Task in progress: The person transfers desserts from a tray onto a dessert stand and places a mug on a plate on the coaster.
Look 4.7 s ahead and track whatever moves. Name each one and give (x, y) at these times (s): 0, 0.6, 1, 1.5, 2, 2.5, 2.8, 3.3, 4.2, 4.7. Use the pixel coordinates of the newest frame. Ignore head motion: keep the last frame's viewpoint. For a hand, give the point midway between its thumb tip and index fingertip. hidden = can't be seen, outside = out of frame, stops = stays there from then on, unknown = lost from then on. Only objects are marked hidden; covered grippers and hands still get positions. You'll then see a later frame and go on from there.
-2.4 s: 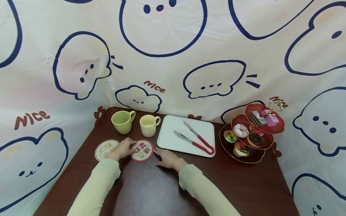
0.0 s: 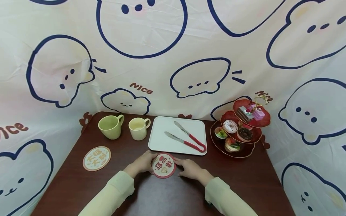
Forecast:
round coaster with red rim: (164, 166) (175, 167) (180, 169) (186, 170) (192, 171) (197, 172) (199, 172) (202, 172) (217, 173) (227, 174)
left hand: (153, 164) (163, 165) (169, 166) (175, 167) (180, 169) (185, 169) (187, 168) (181, 162) (163, 156) (151, 153)
right hand: (172, 168) (182, 169) (188, 165) (192, 166) (197, 165) (202, 165) (204, 166) (208, 166) (224, 169) (233, 171)

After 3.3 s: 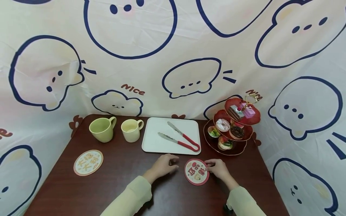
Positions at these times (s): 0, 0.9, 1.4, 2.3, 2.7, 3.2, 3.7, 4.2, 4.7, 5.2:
round coaster with red rim: (197, 172) (212, 171) (221, 173) (230, 174) (233, 174) (236, 175) (239, 175) (242, 175) stops
left hand: (175, 163) (157, 157) (145, 154) (125, 146) (120, 141) (120, 134) (123, 132) (125, 129) stops
right hand: (202, 165) (217, 167) (226, 169) (237, 171) (240, 171) (244, 172) (247, 172) (251, 172) stops

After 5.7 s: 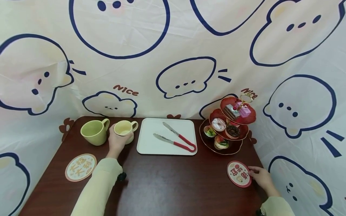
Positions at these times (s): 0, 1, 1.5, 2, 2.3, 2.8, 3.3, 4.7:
pale yellow mug: (124, 131) (122, 132) (123, 132) (126, 133) (129, 135) (132, 137) (139, 139) (158, 150)
left hand: (121, 129) (119, 129) (120, 130) (123, 130) (125, 132) (130, 135) (136, 137) (156, 148)
right hand: (246, 170) (235, 166) (225, 163) (218, 160) (214, 159) (206, 159) (201, 158) (188, 154)

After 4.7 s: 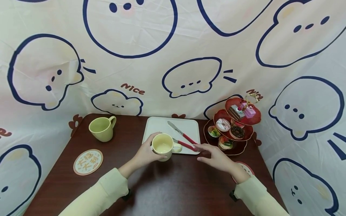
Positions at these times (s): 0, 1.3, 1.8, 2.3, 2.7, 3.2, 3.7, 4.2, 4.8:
pale yellow mug: (163, 147) (177, 155) (179, 156) (181, 155) (182, 156) (188, 153) (199, 151) (217, 152) (237, 158)
left hand: (161, 145) (175, 154) (178, 156) (178, 155) (175, 151) (166, 147) (138, 140) (109, 139) (90, 150)
right hand: (192, 152) (185, 160) (186, 162) (187, 161) (190, 157) (196, 154) (208, 152) (227, 156) (247, 165)

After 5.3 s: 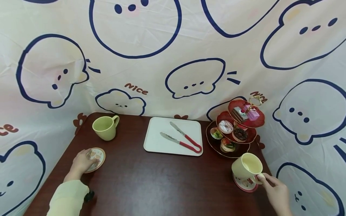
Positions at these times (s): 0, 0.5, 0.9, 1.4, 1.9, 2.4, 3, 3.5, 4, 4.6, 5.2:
pale yellow mug: (247, 167) (251, 172) stops
round coaster with orange rim: (92, 160) (93, 160) (92, 160) (93, 160) (96, 161) (97, 161) (102, 163) (109, 163) (112, 164) (115, 165) (119, 165)
left hand: (90, 155) (90, 155) (89, 155) (90, 155) (93, 155) (94, 155) (99, 156) (102, 160) (105, 161) (107, 162) (111, 162)
right hand: (257, 175) (261, 180) (262, 182) (261, 182) (259, 182) (264, 178) (260, 168) (238, 164) (213, 161) (188, 163) (172, 168)

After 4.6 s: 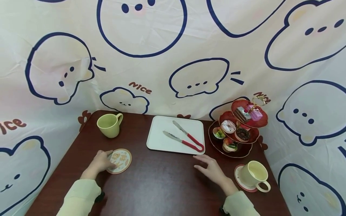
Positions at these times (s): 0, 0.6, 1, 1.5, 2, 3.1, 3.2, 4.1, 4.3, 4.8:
round coaster with orange rim: (119, 161) (123, 162) (129, 163) (135, 163) (142, 165) (156, 169) (157, 169) (162, 171) (163, 171) (166, 171)
left hand: (111, 159) (115, 159) (119, 161) (125, 163) (131, 166) (145, 167) (146, 167) (152, 167) (154, 167) (157, 163)
right hand: (191, 162) (175, 166) (165, 168) (156, 171) (152, 171) (160, 170) (161, 170) (168, 166) (169, 166) (172, 166)

